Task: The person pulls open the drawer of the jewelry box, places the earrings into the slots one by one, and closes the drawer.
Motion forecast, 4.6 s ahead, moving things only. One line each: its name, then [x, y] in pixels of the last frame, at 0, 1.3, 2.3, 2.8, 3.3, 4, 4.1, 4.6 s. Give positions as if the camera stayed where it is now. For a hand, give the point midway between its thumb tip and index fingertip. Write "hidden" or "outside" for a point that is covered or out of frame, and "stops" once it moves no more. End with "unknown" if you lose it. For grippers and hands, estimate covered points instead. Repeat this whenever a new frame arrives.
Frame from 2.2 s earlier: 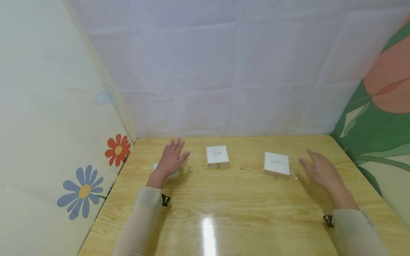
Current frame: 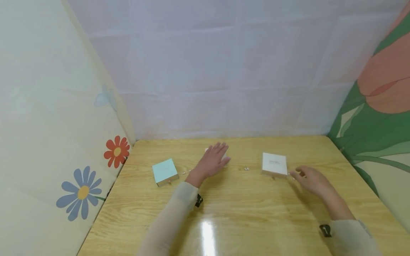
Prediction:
left hand: [232, 152] [261, 159] [272, 160] stops
right hand: [299, 171] [287, 182] [276, 181] [275, 180] [274, 180] [274, 183] stops

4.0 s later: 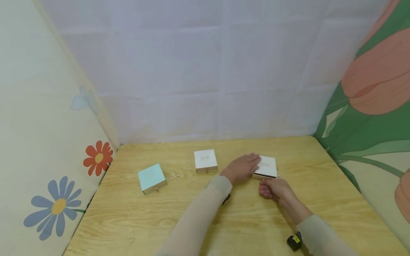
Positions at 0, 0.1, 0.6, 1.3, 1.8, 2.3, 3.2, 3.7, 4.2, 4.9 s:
right hand: [265, 185] [264, 186] [265, 187] [264, 190] [264, 192] [264, 194] [264, 198] stops

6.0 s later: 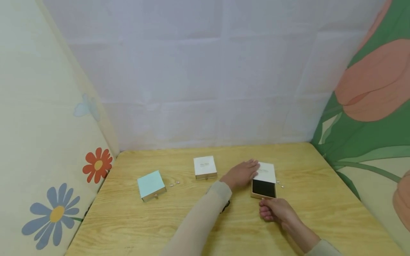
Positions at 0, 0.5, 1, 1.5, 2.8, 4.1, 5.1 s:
right hand: [264, 206] [264, 206] [263, 207] [274, 192] [286, 181] stops

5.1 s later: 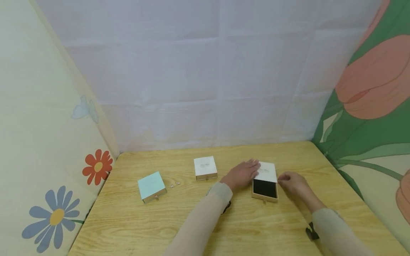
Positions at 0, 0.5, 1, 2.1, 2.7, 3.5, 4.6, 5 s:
silver star earring: [279, 180] [280, 179] [279, 176] [278, 172] [273, 172] [263, 181] [258, 187] [259, 186]
right hand: [284, 182] [285, 181] [285, 179] [285, 174] [276, 174] [268, 184] [262, 191] [263, 191]

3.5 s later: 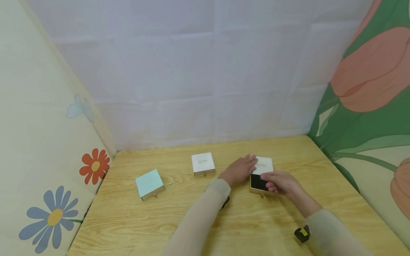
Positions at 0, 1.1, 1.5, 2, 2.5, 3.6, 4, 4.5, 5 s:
right hand: [265, 179] [260, 186] [260, 186] [262, 187] [264, 187] stops

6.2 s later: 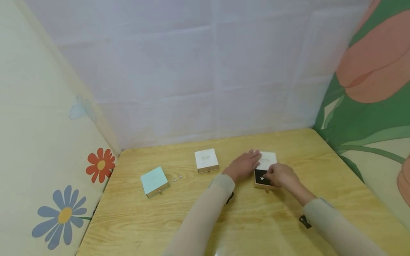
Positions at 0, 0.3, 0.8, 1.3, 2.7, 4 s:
right hand: [271, 180] [273, 177] [277, 171] [285, 167] [292, 173] [291, 175]

